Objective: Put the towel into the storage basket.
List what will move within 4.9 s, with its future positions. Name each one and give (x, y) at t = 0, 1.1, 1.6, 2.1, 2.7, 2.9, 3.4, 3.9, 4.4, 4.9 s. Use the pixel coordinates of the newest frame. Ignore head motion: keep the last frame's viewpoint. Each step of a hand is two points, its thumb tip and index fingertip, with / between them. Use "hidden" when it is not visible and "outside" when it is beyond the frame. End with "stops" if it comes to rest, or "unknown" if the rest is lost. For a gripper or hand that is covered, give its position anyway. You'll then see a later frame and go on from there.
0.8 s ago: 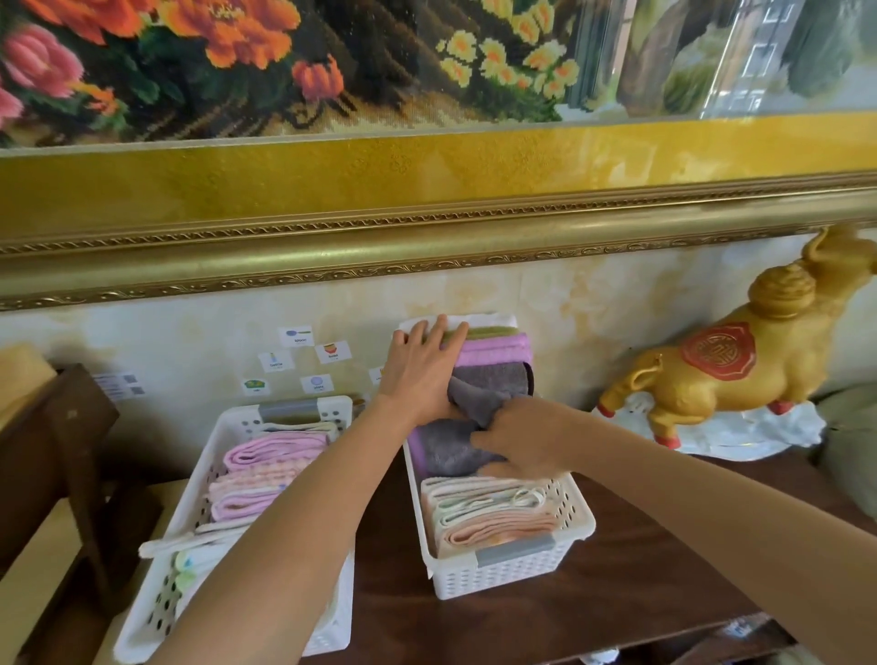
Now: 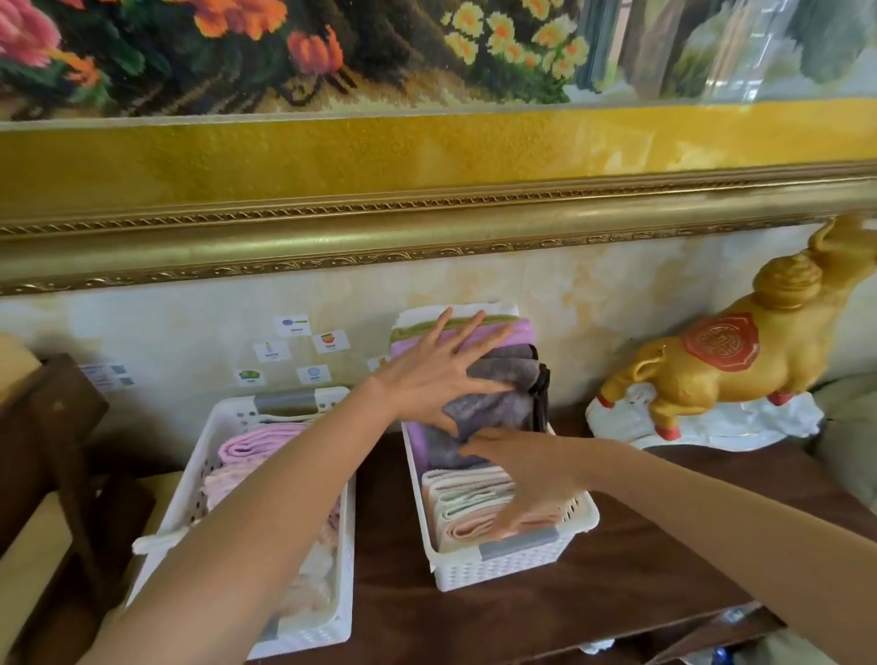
dark gray towel: (493, 400) (497, 430) (497, 428) (498, 433) (493, 433) (492, 435) (470, 446) stops
white basket of pink and pastel cloths: (247, 514) (247, 514) (247, 514) (247, 514) (247, 514) (247, 514) (247, 514) (247, 514) (255, 524) (274, 529)
white basket of multicolored towels: (493, 473) (493, 473) (493, 473) (493, 473) (493, 473) (493, 473) (493, 473) (493, 473) (484, 477) (459, 500)
left hand: (461, 429)/(513, 376) (457, 428)/(509, 379) (499, 428)/(500, 352) (489, 452)/(502, 373) (466, 450)/(493, 373) (465, 453)/(493, 375) (467, 387)/(442, 349) (449, 398)/(429, 364) (342, 475)/(340, 463) (370, 447)/(387, 463)
right hand: (487, 531)/(454, 452) (502, 519)/(481, 481) (482, 524)/(455, 467) (492, 502)/(506, 478) (518, 443)/(527, 413) (531, 426)/(518, 403) (478, 382)/(485, 346) (490, 383)/(489, 356) (528, 423)/(526, 413) (506, 459)/(506, 431)

